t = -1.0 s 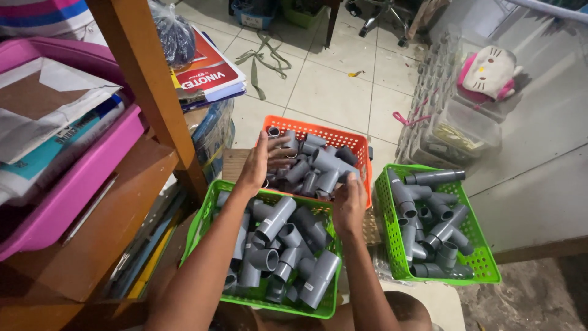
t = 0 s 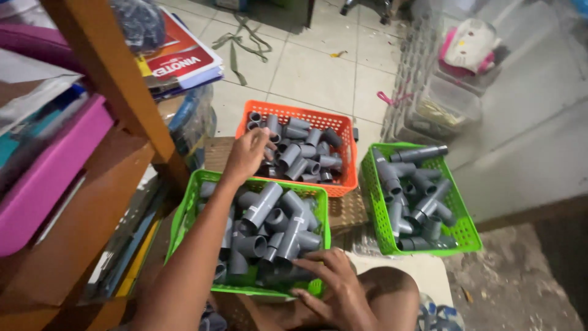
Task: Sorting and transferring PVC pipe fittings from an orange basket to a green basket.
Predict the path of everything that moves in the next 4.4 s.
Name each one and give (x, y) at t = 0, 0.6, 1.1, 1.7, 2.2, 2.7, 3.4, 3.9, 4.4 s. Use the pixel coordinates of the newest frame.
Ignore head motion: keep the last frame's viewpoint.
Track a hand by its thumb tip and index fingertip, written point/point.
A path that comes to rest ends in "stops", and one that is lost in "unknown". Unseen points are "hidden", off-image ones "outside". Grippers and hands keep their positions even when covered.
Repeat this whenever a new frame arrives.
long grey PVC tee fitting with end adapters: (418, 154) (418, 154) (413, 156) (420, 161) (446, 148) (353, 130) (267, 124) (267, 143) (258, 204)
left hand: (266, 131)/(275, 139) (272, 139)/(276, 140) (274, 141)/(277, 142) (273, 139)/(276, 145) (273, 139)/(276, 145) (274, 138)/(275, 144) (276, 131)/(270, 138) (263, 162)/(259, 151) (246, 224)/(242, 209)
right hand: (297, 289)/(297, 260) (430, 183)/(442, 168) (429, 166)/(425, 148) (434, 174)/(435, 160) (456, 162)/(455, 166) (374, 153)/(365, 166) (305, 156)/(335, 131) (300, 159)/(315, 139) (305, 163)/(299, 149)

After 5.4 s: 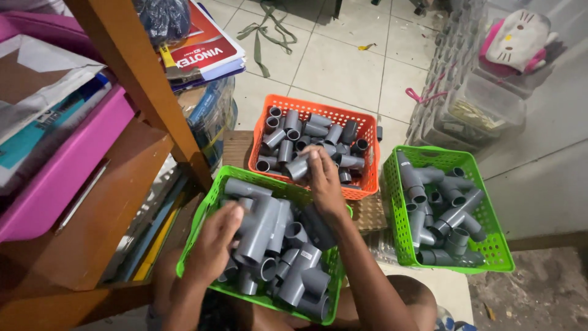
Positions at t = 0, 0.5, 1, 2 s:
long grey PVC tee fitting with end adapters: (257, 230) (242, 240) stops
left hand: (239, 213)/(245, 227) (246, 298)/(238, 261) (259, 285)/(246, 260) (254, 263)/(241, 241)
right hand: (315, 153)/(304, 157) (312, 150)/(323, 134) (315, 144)/(310, 136) (324, 192)/(326, 178)

